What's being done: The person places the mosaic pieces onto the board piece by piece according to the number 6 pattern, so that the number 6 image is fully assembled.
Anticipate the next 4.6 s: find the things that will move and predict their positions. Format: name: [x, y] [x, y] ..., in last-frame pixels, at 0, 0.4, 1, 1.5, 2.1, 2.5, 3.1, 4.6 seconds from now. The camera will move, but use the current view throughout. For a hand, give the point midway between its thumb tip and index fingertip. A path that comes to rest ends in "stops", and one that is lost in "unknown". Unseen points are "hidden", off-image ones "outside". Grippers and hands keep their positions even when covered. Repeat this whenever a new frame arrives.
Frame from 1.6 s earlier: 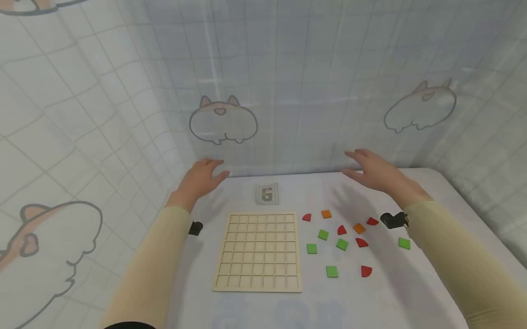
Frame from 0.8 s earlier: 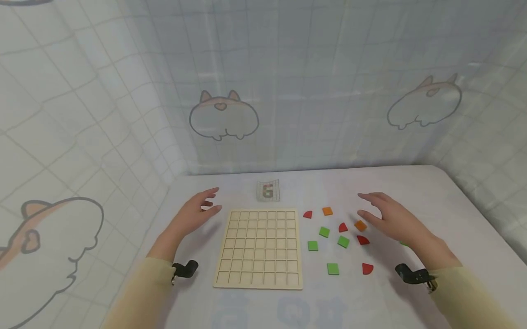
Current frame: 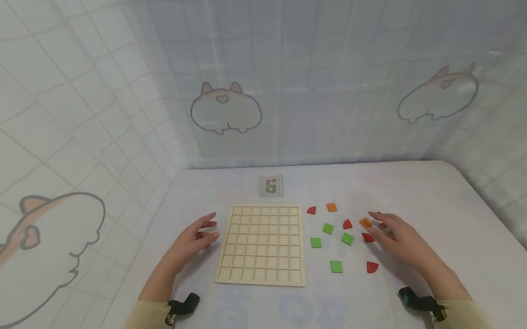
red quarter-circle tile: [367, 238] [367, 238] [367, 238] [368, 237] [358, 228] [326, 220] [292, 214] [273, 219]
left hand: [209, 227] [212, 241] [217, 249] stops
right hand: [364, 224] [363, 232] [360, 240] [361, 242] [349, 234] [318, 226] [284, 219] [264, 222]

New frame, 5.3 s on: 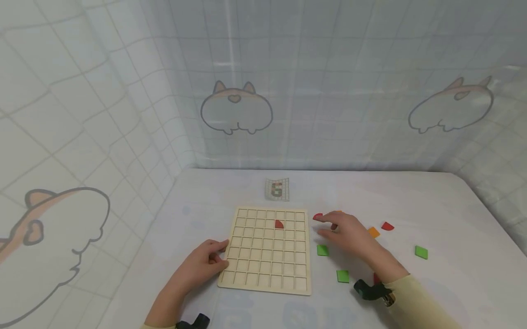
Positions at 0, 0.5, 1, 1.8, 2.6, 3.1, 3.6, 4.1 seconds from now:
orange square tile: [374, 232] [374, 232] [374, 232] [373, 233] [349, 220] [320, 215] [292, 217] [272, 222]
right hand: [311, 228] [343, 230] [362, 233] [367, 238] [342, 224] [311, 221] [284, 222] [264, 225]

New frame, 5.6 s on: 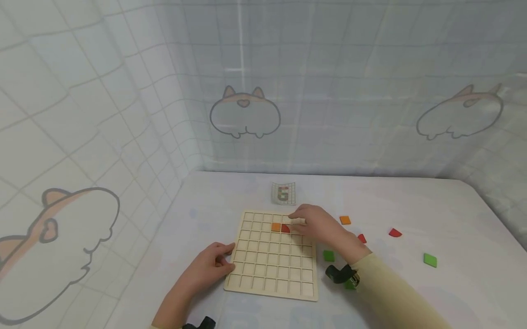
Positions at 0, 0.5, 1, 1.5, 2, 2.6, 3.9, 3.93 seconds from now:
red quarter-circle tile: [362, 239] [362, 239] [362, 239] [362, 239] [361, 241] [344, 227] [282, 219] [281, 220]
right hand: [283, 225] [307, 225] [337, 231] [351, 244] [354, 246] [337, 234] [274, 225] [274, 225]

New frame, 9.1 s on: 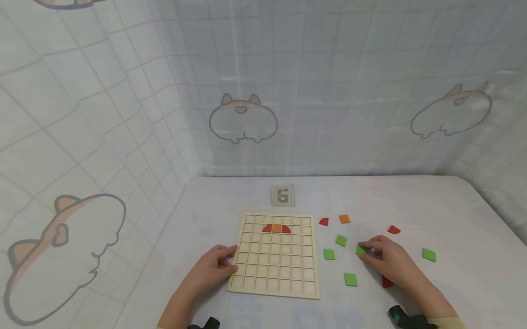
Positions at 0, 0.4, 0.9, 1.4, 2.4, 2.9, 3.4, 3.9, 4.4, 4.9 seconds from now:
green square tile: [361, 250] [362, 250] [355, 242] [331, 235] [287, 230] [270, 233] [265, 237] stops
right hand: [352, 255] [353, 256] [346, 247] [323, 239] [278, 235] [260, 239] [256, 242] [256, 243] [266, 239] [283, 235]

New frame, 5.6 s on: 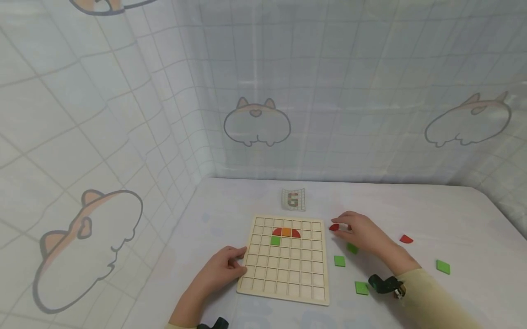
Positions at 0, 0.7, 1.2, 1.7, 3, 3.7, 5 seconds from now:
orange square tile: [354, 226] [354, 226] [355, 226] [354, 227] [314, 237] [288, 245] [273, 250]
right hand: [327, 230] [348, 229] [350, 232] [349, 231] [307, 242] [282, 250] [266, 258]

